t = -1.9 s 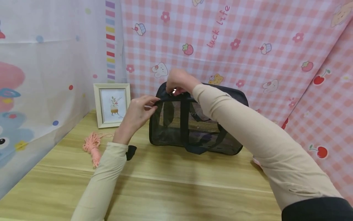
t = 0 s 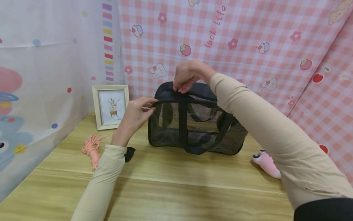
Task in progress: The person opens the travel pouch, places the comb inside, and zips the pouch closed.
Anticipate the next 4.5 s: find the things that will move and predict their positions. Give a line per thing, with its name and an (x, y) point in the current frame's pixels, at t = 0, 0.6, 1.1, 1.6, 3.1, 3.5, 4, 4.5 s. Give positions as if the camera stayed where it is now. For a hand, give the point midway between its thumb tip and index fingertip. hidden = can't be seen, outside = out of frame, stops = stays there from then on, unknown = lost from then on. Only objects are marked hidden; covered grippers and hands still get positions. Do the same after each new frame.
right hand: (175, 89) (179, 87) (184, 86) (185, 86) (193, 87) (194, 87) (196, 87) (199, 86)

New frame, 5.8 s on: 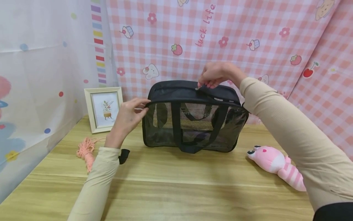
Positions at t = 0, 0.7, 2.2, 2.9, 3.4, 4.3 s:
right hand: (198, 86) (198, 87) (210, 87) (226, 90) (234, 93) (241, 98)

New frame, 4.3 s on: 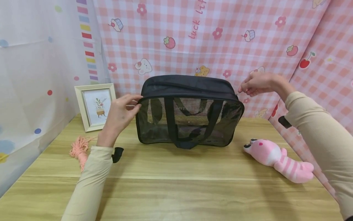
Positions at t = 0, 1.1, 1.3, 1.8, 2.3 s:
right hand: (236, 92) (241, 102) (241, 104) (239, 108) (236, 111)

